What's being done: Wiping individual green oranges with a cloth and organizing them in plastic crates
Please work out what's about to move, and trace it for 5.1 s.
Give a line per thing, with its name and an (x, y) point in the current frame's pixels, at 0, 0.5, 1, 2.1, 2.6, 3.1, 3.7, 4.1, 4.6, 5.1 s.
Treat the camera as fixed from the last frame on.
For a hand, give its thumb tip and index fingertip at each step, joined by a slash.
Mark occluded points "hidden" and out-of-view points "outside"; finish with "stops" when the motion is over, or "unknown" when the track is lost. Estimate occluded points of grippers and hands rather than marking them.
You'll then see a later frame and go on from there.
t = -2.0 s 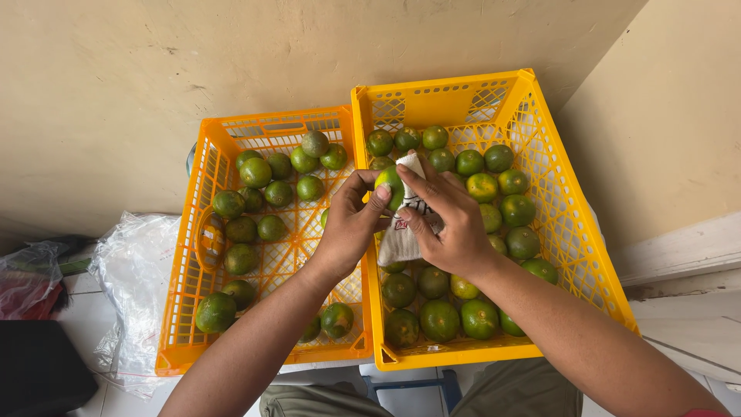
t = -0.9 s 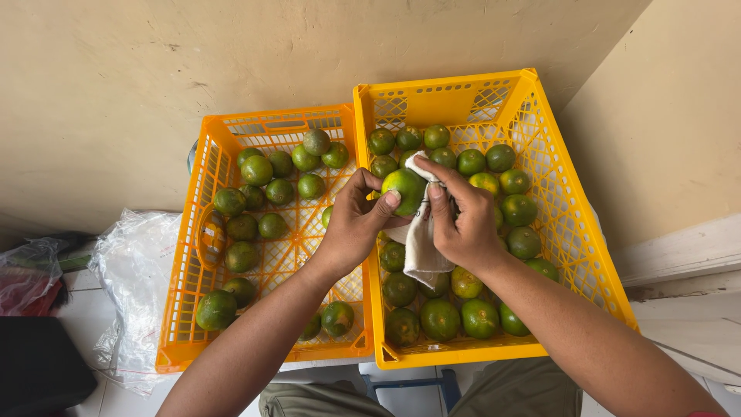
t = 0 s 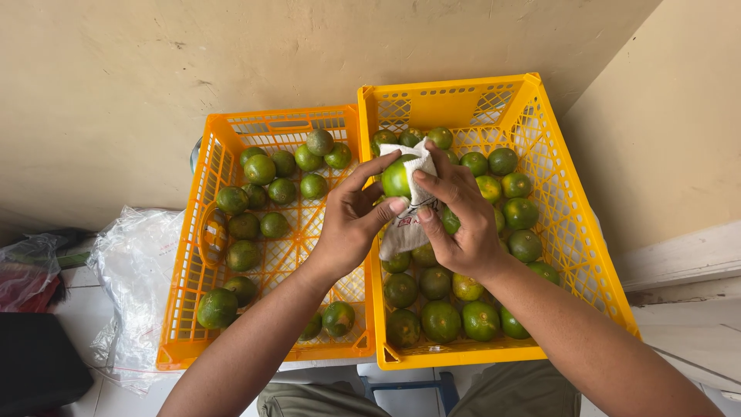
white printed cloth: (408, 208) (419, 219) (419, 219) (422, 214) (421, 215) (421, 223) (419, 223) (415, 220) (423, 226) (431, 200)
right hand: (424, 207)/(413, 168) (435, 206)/(424, 165) (436, 195)/(413, 172) (443, 186)/(414, 172) (438, 188)/(409, 176) (431, 192)/(412, 162) (426, 194)/(407, 157) (425, 196)/(407, 153) (435, 183)/(416, 147) (456, 172)/(460, 145)

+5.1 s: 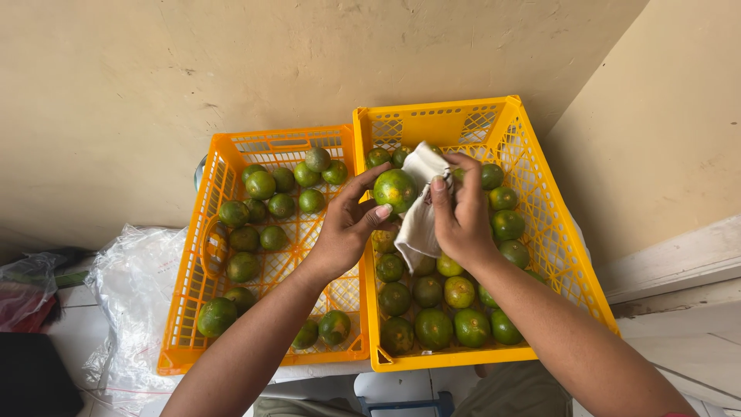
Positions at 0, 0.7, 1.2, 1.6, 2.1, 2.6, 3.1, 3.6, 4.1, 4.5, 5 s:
white printed cloth: (421, 208) (411, 223) (412, 225) (411, 224) (404, 222) (413, 228) (412, 233) (413, 228) (406, 222) (408, 223) (397, 225)
left hand: (389, 205)/(387, 164) (387, 200)/(384, 167) (383, 197)/(387, 181) (384, 199)/(385, 186) (393, 207)/(384, 168) (393, 205)/(388, 171) (395, 208)/(383, 185) (391, 203)/(384, 183) (394, 213)/(377, 175) (395, 213)/(388, 174) (386, 201)/(377, 169)
right hand: (443, 182)/(446, 159) (426, 189)/(415, 167) (411, 197)/(408, 174) (413, 195)/(410, 178) (402, 207)/(403, 174) (425, 191)/(418, 180) (422, 193)/(417, 183) (416, 196)/(409, 180) (406, 203)/(403, 176) (407, 205)/(405, 172) (392, 221)/(395, 170)

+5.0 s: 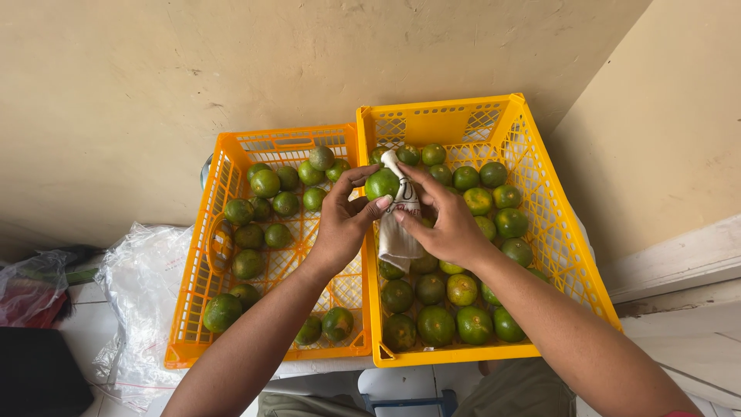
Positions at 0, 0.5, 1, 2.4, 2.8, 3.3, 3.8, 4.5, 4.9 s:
white printed cloth: (399, 222) (420, 176) (363, 233) (373, 240) stops
green orange with yellow patch: (383, 185) (347, 161) (314, 144) (445, 163) (466, 139) (457, 155) stops
small green orange: (315, 199) (315, 199) (315, 199) (315, 199) (315, 199) (315, 199) (315, 199) (315, 199) (310, 216)
left hand: (388, 198)/(379, 166) (350, 169)/(332, 142) (317, 150)/(292, 131) (401, 214)/(386, 183) (455, 199)/(444, 168) (452, 194)/(440, 161) (449, 192)/(436, 164) (290, 198)/(282, 179) (277, 239)/(277, 225)
right hand: (394, 217)/(396, 167) (437, 190)/(439, 148) (384, 236)/(367, 223) (437, 166)/(453, 144) (461, 138)/(477, 125) (460, 146)/(466, 142) (459, 149)/(466, 143) (318, 157)/(316, 152) (303, 215)/(298, 207)

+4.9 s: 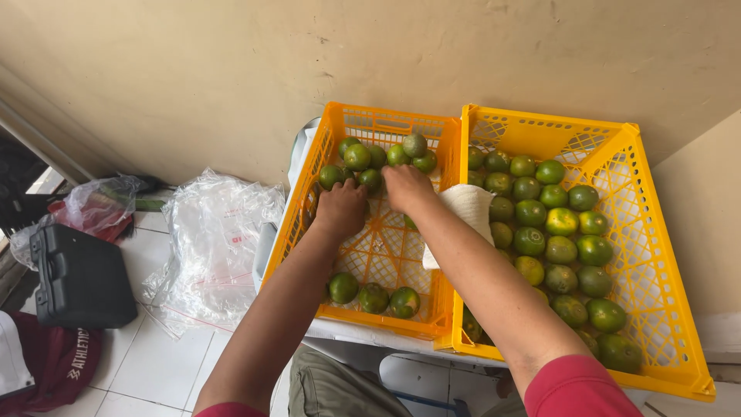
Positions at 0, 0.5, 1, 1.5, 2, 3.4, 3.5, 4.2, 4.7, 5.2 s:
white printed cloth: (461, 220) (461, 220) (461, 220) (461, 220) (455, 206) (515, 203) (509, 195) (510, 218) (504, 227) (506, 234)
light green orange: (412, 220) (412, 220) (404, 210) (403, 194) (402, 182) (511, 187) (504, 179) (502, 182) (501, 192) (515, 190)
small green orange: (393, 195) (383, 213) (392, 229) stops
left hand: (360, 210)/(361, 197) (375, 223)/(377, 193) (390, 229)/(383, 194) (405, 212)/(405, 177) (406, 201)/(407, 160) (510, 183)/(519, 187) (508, 186)/(515, 189) (494, 189)/(497, 182) (494, 190)/(496, 187) (516, 199)/(507, 174)
right hand: (393, 193)/(388, 185) (388, 180)/(384, 173) (408, 213)/(401, 204) (412, 192)/(413, 166) (467, 244)/(462, 219) (552, 183)/(555, 177) (551, 184)/(552, 174) (542, 189)/(533, 158) (538, 193)/(527, 163) (545, 192)/(525, 163)

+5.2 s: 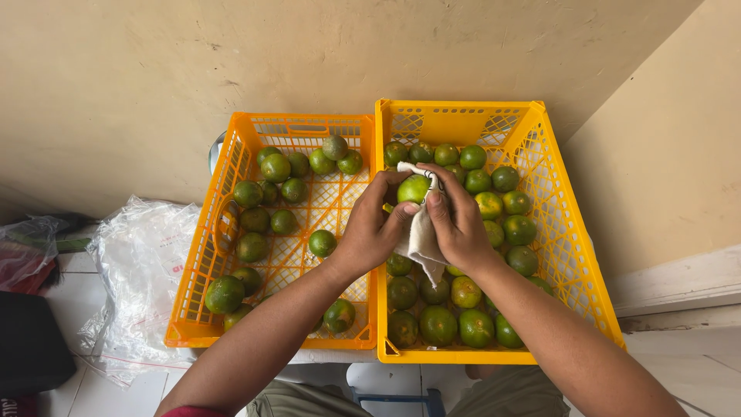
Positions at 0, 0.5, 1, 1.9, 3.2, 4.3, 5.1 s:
left hand: (416, 201)/(407, 175) (415, 206)/(407, 169) (408, 199)/(412, 164) (401, 186)/(410, 160) (397, 187)/(408, 168) (401, 189)/(408, 164) (399, 188)/(405, 160)
right hand: (436, 193)/(418, 163) (426, 205)/(419, 160) (443, 192)/(426, 153) (425, 205)/(427, 153) (420, 209)/(410, 170) (442, 194)/(422, 167) (438, 199)/(418, 170)

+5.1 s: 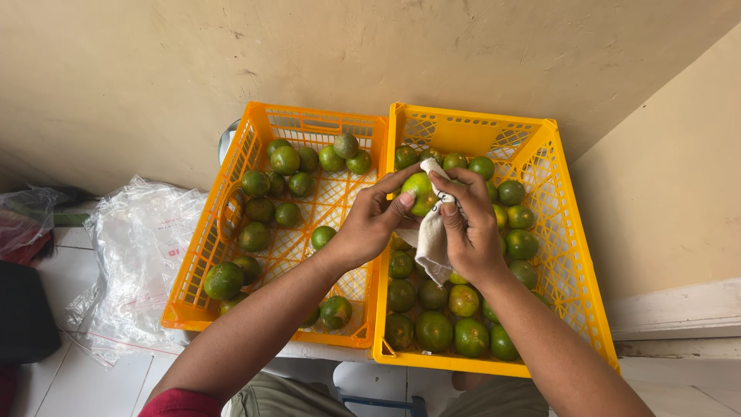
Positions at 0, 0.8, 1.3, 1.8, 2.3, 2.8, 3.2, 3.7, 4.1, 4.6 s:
left hand: (409, 190)/(417, 163) (403, 181)/(415, 163) (412, 191)/(419, 169) (419, 194)/(427, 174) (411, 186)/(428, 175) (417, 192)/(426, 170) (409, 187)/(417, 175) (418, 197)/(404, 159) (411, 189)/(412, 167) (410, 187)/(426, 158)
right hand: (449, 203)/(431, 173) (430, 209)/(434, 164) (441, 204)/(432, 166) (435, 206)/(432, 161) (456, 194)/(436, 165) (432, 213)/(436, 161) (432, 214)/(432, 160) (432, 207)/(438, 164) (431, 220)/(437, 172) (429, 218)/(450, 169)

